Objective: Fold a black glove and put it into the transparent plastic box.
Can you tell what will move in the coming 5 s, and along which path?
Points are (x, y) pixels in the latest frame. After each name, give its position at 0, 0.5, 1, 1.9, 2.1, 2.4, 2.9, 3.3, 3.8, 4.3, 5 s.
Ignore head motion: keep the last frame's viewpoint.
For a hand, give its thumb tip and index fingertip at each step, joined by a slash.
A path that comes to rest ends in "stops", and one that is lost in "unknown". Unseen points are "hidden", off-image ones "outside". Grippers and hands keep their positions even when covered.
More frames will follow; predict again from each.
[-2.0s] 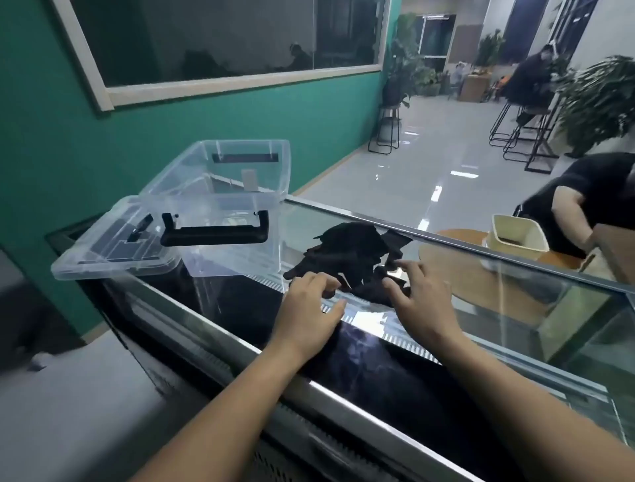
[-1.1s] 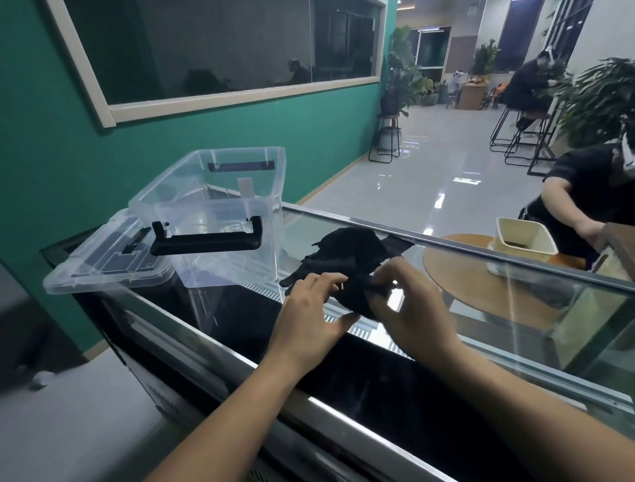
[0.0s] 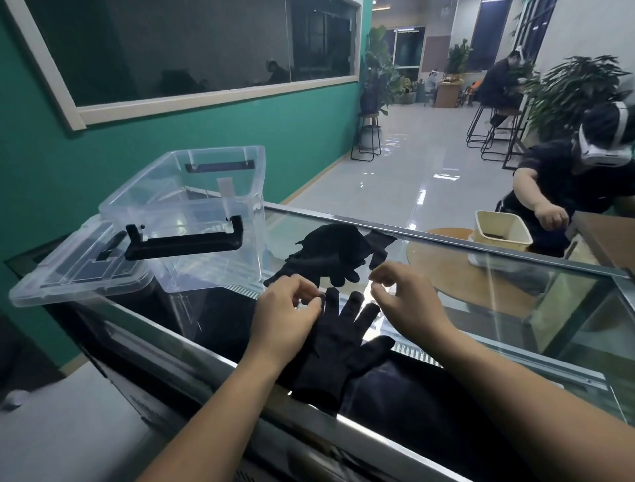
black knit glove: (315, 269) (315, 269) (323, 279) (343, 285) (347, 281) (342, 271) (326, 280) (332, 294) (333, 295) (335, 322) (348, 339)
left hand: (316, 302)/(317, 297) (297, 295)/(292, 293) (317, 284)/(315, 282) (344, 308)/(320, 262) (322, 293)/(320, 271) (306, 281)/(307, 273) (296, 285)/(299, 280) (317, 303)/(300, 295) (301, 317)/(310, 311) (322, 351)/(329, 344) (340, 387)/(354, 380)
right hand: (376, 286)/(372, 285) (368, 293)/(362, 291) (336, 309)/(337, 257) (354, 276)/(334, 274) (360, 273)/(338, 269) (375, 259)/(359, 257) (409, 241)/(384, 249) (388, 261)/(381, 263) (366, 310)/(365, 293) (379, 312)/(364, 285) (363, 307)/(364, 287)

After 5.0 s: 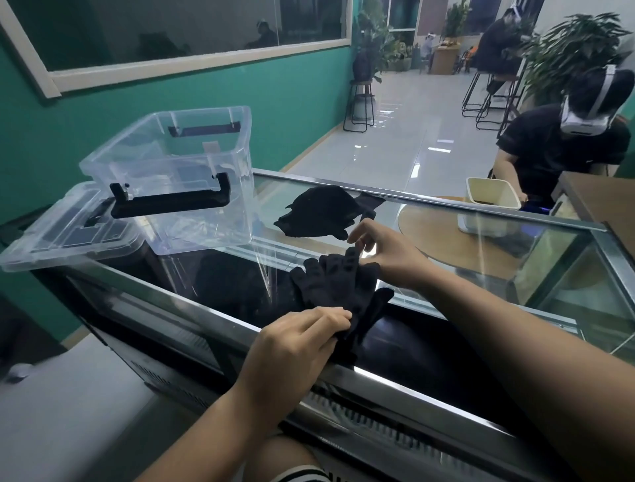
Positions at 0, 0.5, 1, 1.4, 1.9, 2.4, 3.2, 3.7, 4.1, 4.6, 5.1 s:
left hand: (327, 330)/(341, 325) (333, 335)/(345, 326) (332, 314)/(341, 308) (335, 329)/(344, 319) (323, 331)/(340, 322) (345, 336)/(347, 320) (321, 279)/(313, 272) (312, 269)/(305, 257) (299, 260)/(295, 261) (302, 257)/(300, 257) (313, 267)/(312, 266)
right hand: (350, 262)/(352, 243) (370, 235)/(357, 237) (358, 247)/(356, 237) (365, 256)/(362, 245) (378, 268)/(368, 259) (357, 251)/(361, 246) (360, 229)/(360, 232) (354, 297)/(360, 289) (350, 298)/(357, 287) (349, 300)/(355, 286) (348, 300)/(349, 280)

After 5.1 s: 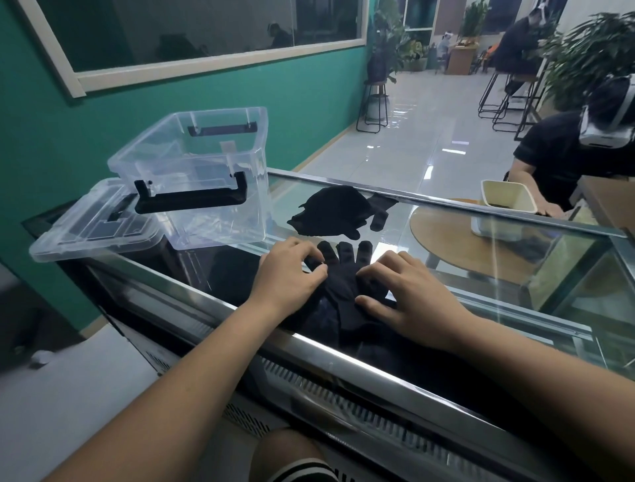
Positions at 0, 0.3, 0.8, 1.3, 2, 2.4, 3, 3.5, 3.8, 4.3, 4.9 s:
black knit glove: (346, 298) (346, 298) (339, 294) (343, 283) (342, 285) (341, 284) (339, 284) (340, 284) (340, 281) (340, 282) (321, 253)
black knit glove: (344, 287) (347, 288) (340, 282) (345, 279) (343, 281) (343, 281) (340, 282) (341, 282) (341, 279) (341, 280) (323, 253)
left hand: (326, 266)/(325, 264) (334, 279)/(335, 273) (352, 323)/(347, 306) (338, 292)/(334, 284) (345, 299)/(341, 290) (332, 287)/(331, 282) (322, 280)/(329, 276) (332, 291)/(331, 276) (325, 270)/(320, 275) (328, 282)/(332, 268) (303, 256)/(312, 233)
right hand: (359, 298)/(361, 279) (358, 298)/(362, 281) (355, 308)/(353, 299) (356, 292)/(358, 283) (360, 284)/(356, 282) (358, 298)/(349, 284) (357, 284)/(355, 275) (350, 293)/(353, 281) (355, 276)/(358, 269) (349, 295)/(350, 278) (329, 258)/(324, 247)

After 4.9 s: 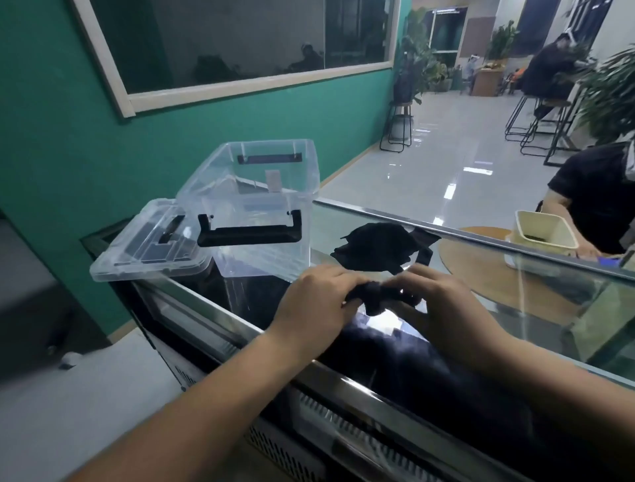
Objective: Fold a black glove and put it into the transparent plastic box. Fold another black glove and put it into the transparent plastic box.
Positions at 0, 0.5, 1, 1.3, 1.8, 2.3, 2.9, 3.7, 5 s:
black knit glove: (373, 295) (270, 153) (259, 209) (267, 256) stops
black knit glove: (373, 293) (270, 151) (259, 207) (267, 254) stops
black knit glove: (378, 246) (378, 246) (378, 246) (378, 246) (378, 246) (378, 246) (377, 248) (372, 255) (377, 332)
left hand: (356, 298)/(366, 275) (253, 156)/(261, 139) (243, 198)/(250, 192) (249, 179)/(250, 179) (320, 170)/(325, 167) (371, 254)/(375, 249) (361, 258)/(356, 251) (355, 267)/(363, 258) (383, 327)/(383, 317)
right hand: (387, 305)/(380, 292) (285, 156)/(282, 148) (267, 197)/(265, 196) (268, 182)/(268, 184) (362, 197)/(355, 196) (403, 247)/(412, 231) (413, 239)/(408, 238) (392, 239)/(386, 252) (379, 269)/(382, 262)

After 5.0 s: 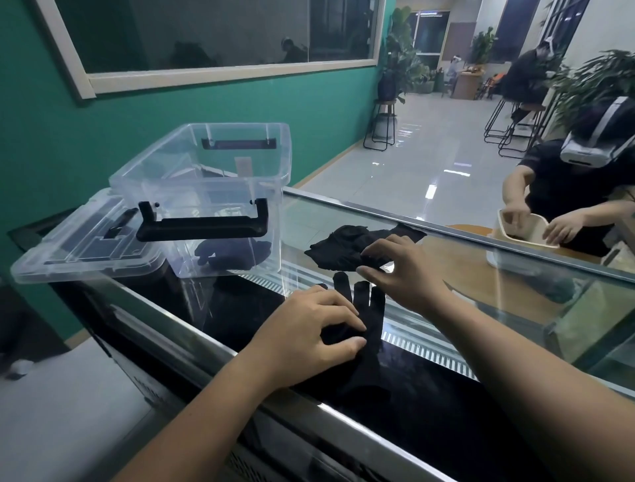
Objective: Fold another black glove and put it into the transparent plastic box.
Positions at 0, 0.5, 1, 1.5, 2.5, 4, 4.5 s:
black knit glove: (357, 343) (388, 382) stops
black knit glove: (342, 248) (342, 248) (344, 247) (353, 218) (358, 225) (352, 325) (356, 328)
left hand: (363, 338)/(364, 325) (315, 269)/(311, 257) (346, 251)/(321, 230) (346, 204)/(348, 197) (352, 214)/(353, 209) (352, 376)/(360, 360) (387, 403)/(372, 362)
right hand: (360, 269)/(364, 262) (370, 267)/(367, 264) (366, 260)/(362, 256) (387, 241)/(373, 250) (392, 203)/(323, 262) (382, 226)/(343, 261) (379, 226)/(341, 259)

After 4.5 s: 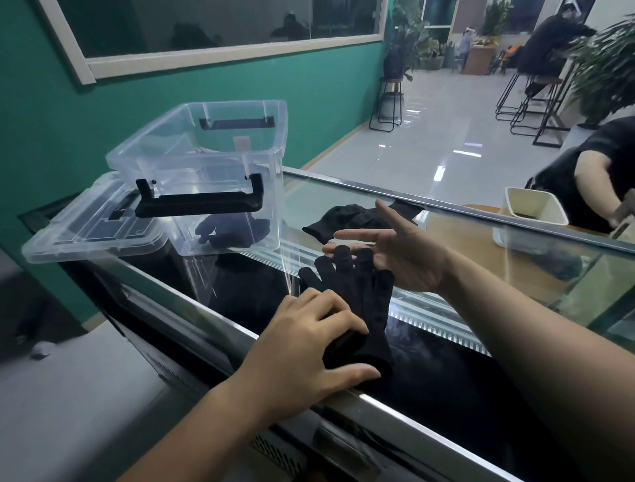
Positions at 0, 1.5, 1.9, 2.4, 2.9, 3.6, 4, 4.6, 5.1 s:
black knit glove: (372, 343) (372, 343) (372, 343) (372, 343) (372, 343) (372, 343) (372, 343) (372, 343) (345, 311)
black knit glove: (352, 300) (354, 311) (353, 311) (351, 310) (348, 306) (354, 305) (355, 305) (356, 307) (338, 289)
left hand: (380, 368)/(367, 331) (331, 257)/(332, 247) (344, 262)/(338, 251) (343, 260)/(338, 255) (345, 254)/(342, 247) (317, 312)/(329, 305) (322, 315)/(327, 316) (352, 333)/(350, 319) (342, 343)/(344, 317)
right hand: (376, 200)/(339, 235) (388, 268)/(378, 268) (391, 265)/(378, 264) (379, 277)/(378, 270) (371, 275)/(373, 265) (383, 268)/(376, 267) (385, 267)/(376, 265) (377, 276)/(374, 265) (347, 348)/(342, 314)

